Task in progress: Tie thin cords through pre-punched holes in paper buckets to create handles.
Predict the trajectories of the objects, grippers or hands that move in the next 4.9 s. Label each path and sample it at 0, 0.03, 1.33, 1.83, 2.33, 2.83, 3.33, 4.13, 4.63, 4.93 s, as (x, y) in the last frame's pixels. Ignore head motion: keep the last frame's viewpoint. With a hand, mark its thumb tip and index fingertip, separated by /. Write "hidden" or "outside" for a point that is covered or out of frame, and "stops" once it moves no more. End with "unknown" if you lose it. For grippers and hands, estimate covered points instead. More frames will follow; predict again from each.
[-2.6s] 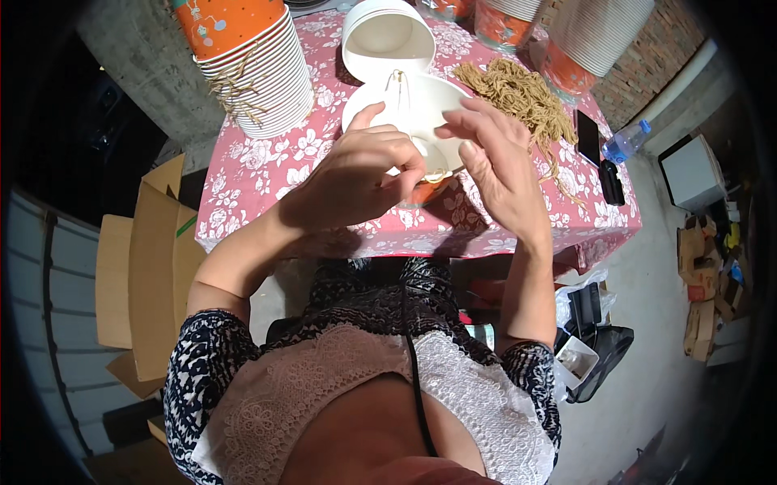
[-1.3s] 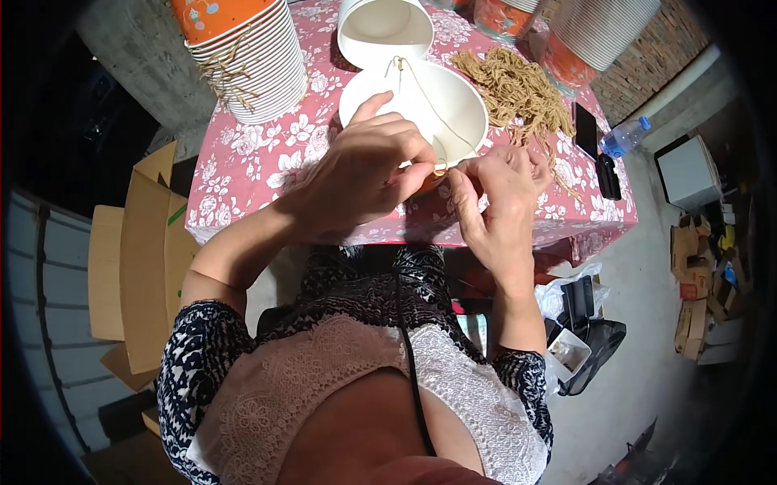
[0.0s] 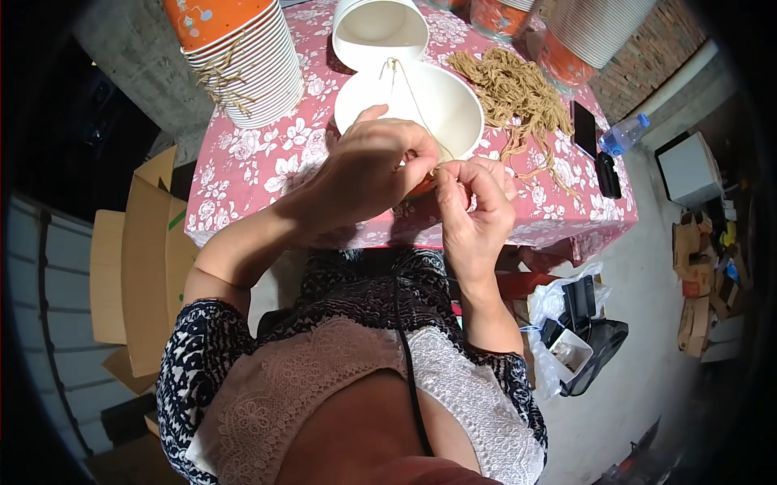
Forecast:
orange paper bucket with white interior: (412, 124) (412, 124) (412, 124) (412, 124) (412, 124) (423, 122) (421, 119) (442, 149) (338, 148) (163, 139)
thin tan cord: (427, 129) (428, 129) (440, 156) (443, 150) (447, 159) (466, 138) (475, 139) (488, 165) (423, 200) (214, 178)
left hand: (425, 163)/(422, 158) (425, 163)/(422, 158) (415, 167)/(420, 170) (415, 165)/(423, 170) (433, 180)/(436, 170) (434, 170)/(423, 167) (433, 174)/(429, 161) (404, 137)/(389, 120) (262, 109)/(247, 128) (108, 110)/(103, 113)
right hand: (439, 176)/(446, 171) (439, 176)/(445, 171) (448, 171)/(454, 167) (442, 176)/(452, 169) (454, 177)/(461, 177) (476, 182)/(484, 181) (488, 170)/(494, 151) (522, 147)/(520, 130) (492, 196)/(487, 177) (472, 189)/(459, 179)

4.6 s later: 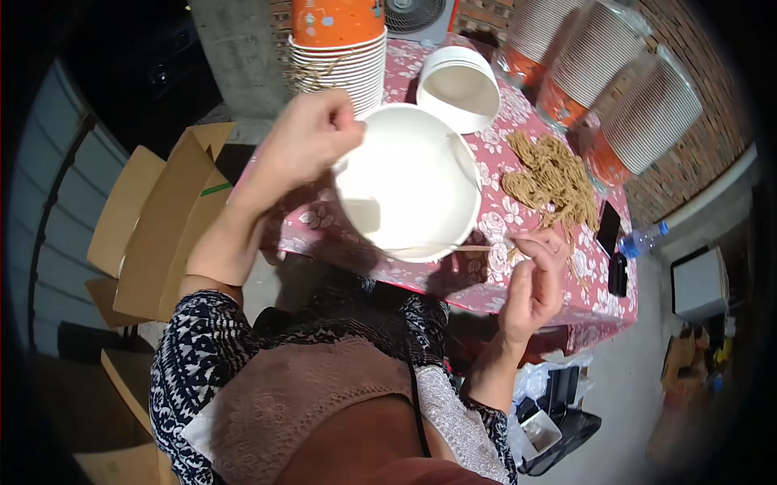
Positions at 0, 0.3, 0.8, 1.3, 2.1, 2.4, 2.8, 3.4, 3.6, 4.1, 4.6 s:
orange paper bucket with white interior: (407, 182) (246, 111) outside (343, 13) stops
orange paper bucket with white interior: (460, 96) (460, 96) (460, 96) (460, 96) (464, 96) (460, 99) (455, 100) (457, 104) (457, 106) (472, 157) (469, 181)
thin tan cord: (459, 249) (279, 166) hidden hidden hidden hidden hidden hidden hidden hidden hidden
thin tan cord: hidden hidden hidden hidden hidden hidden hidden hidden hidden (559, 261) (443, 291)
left hand: (352, 125)/(334, 136) (209, 58)/(202, 58) outside outside (438, 65)/(445, 53) (444, 69)/(453, 63) (435, 68)/(439, 60) (436, 68)/(424, 66) (431, 64)/(421, 63) (427, 119)/(423, 131) (421, 153)/(410, 189)
right hand: (517, 261)/(517, 244) (498, 254)/(490, 242) (489, 252)/(481, 244) (483, 254)/(479, 246) (478, 256)/(476, 247) (475, 257)/(472, 248) (476, 251)/(472, 243) (499, 280)/(495, 273) (547, 279)/(555, 272) (548, 269)/(552, 273) (451, 287)/(453, 292)

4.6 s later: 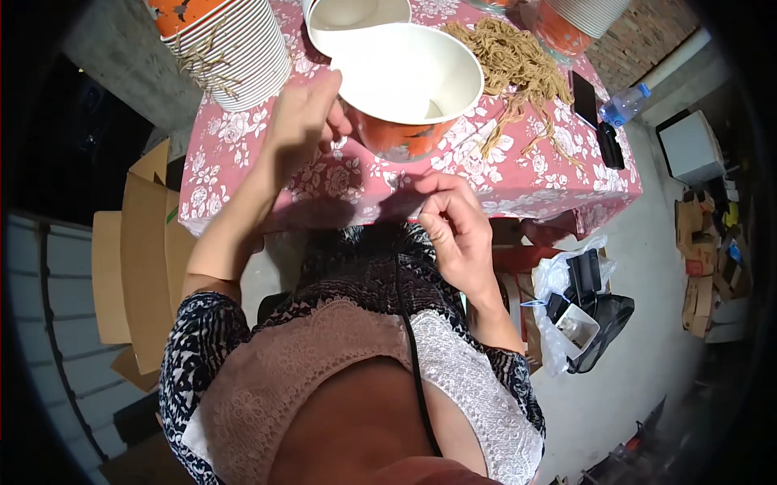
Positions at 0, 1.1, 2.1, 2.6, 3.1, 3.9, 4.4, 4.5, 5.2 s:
thin tan cord: (420, 218) (406, 186) (451, 149) (440, 143) (440, 130) (433, 127) (429, 127) (431, 127) (443, 136)
left hand: (336, 78)/(344, 121) (396, 182)/(396, 181) (366, 155)/(369, 156) (399, 83)/(409, 63) (436, 110)/(420, 121) (439, 98)/(412, 114) (430, 119)/(407, 128) (429, 120)/(408, 129) (452, 70)/(441, 88)
right hand: (427, 211)/(432, 215) (410, 192)/(408, 182) (458, 152)/(459, 157) (447, 141)/(450, 145) (441, 133)/(446, 136) (437, 131)/(444, 131) (435, 133)/(441, 132) (435, 134)/(442, 132) (458, 169)/(460, 161)

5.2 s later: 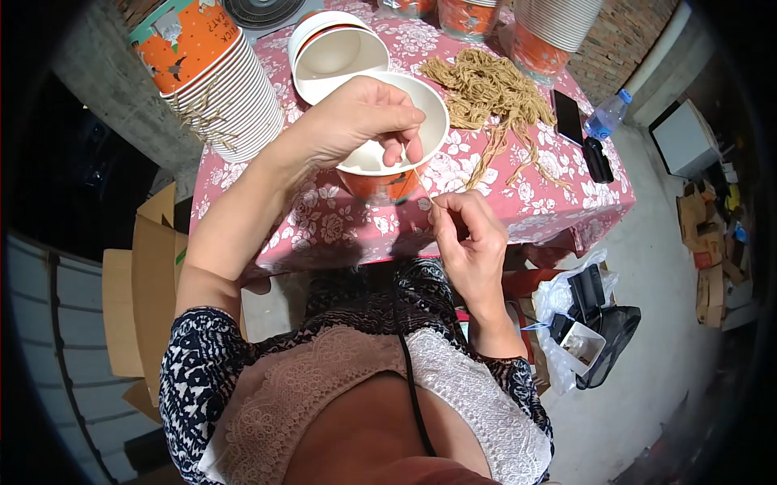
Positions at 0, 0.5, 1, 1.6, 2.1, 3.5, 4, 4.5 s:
thin tan cord: (421, 182) (443, 163) (444, 133) (455, 138) (457, 143) (438, 177) (438, 159) (445, 161)
left hand: (423, 119)/(415, 137) (425, 140)/(432, 137) (433, 150)/(435, 147) (442, 160)/(447, 154) (453, 154)/(451, 154) (419, 182)/(432, 170) (423, 176)/(426, 169) (419, 168)/(421, 161)
right hand: (440, 211)/(440, 204) (472, 201)/(464, 185) (463, 168)/(450, 126) (473, 168)/(455, 138) (461, 162)/(463, 150) (447, 173)/(427, 181) (458, 155)/(444, 156) (439, 159)/(433, 163)

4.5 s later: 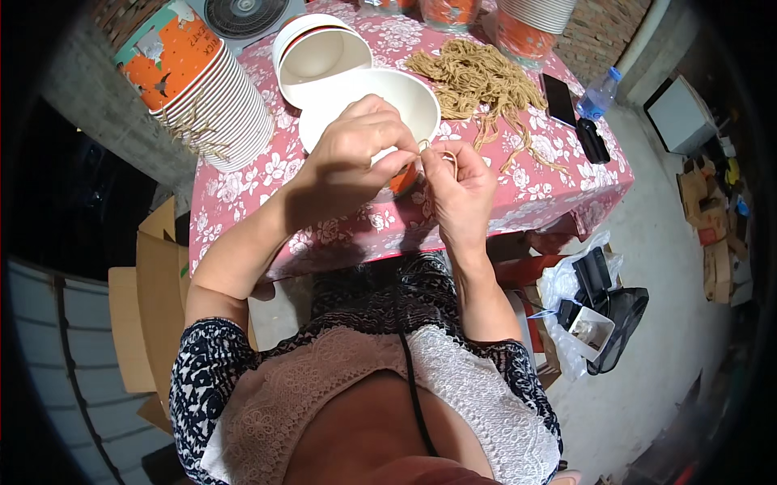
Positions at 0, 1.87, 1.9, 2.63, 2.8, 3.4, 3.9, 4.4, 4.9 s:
orange paper bucket with white interior: (370, 126) (370, 126) (370, 126) (378, 125) (376, 122) (378, 126) (351, 143) (347, 152) (355, 144)
thin tan cord: (432, 152) (436, 156) (436, 156) (439, 154) (441, 154) (451, 169) (464, 120) (402, 69) (417, 76)
left hand: (406, 161)/(408, 154) (426, 147)/(422, 150) (426, 147)/(423, 150) (425, 161)/(431, 148) (421, 153)/(425, 145) (320, 128)/(361, 113) (355, 194)/(355, 191) (398, 97)/(406, 86) (417, 108)/(421, 106)
right hand: (426, 151)/(421, 155) (431, 153)/(436, 148) (432, 154)/(438, 148) (451, 159)/(450, 162) (456, 161)/(455, 166) (473, 177)/(474, 165) (483, 116)/(481, 121) (412, 72)/(409, 64) (435, 77)/(433, 71)

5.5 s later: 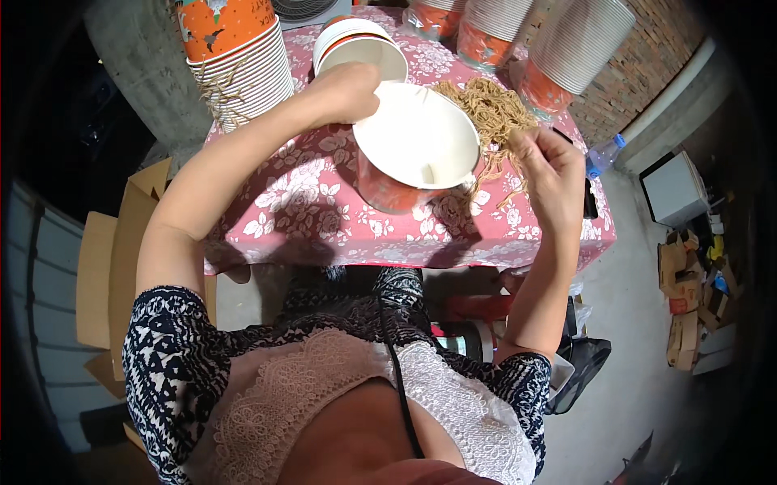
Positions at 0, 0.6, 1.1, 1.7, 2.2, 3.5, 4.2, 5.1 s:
orange paper bucket with white interior: (414, 144) (389, 152) (389, 152) (389, 152) (389, 152) (390, 153) (384, 150) (383, 151)
thin tan cord: (476, 124) (454, 164) (456, 193) (445, 164) (447, 157) (437, 137) (434, 133) (412, 162)
left hand: (369, 95)/(360, 98) (345, 148)/(359, 140) (389, 253)/(394, 256) (380, 247)/(382, 244) (358, 197)/(359, 187) (374, 146)/(378, 136) (389, 150)/(393, 140) (391, 146)/(378, 154)
right hand: (512, 133)/(511, 148) (489, 191)/(474, 213) (474, 209)/(477, 199) (404, 254)/(406, 246) (409, 226)/(411, 224) (420, 202)/(426, 204) (412, 195)/(419, 195) (428, 200)/(437, 188)

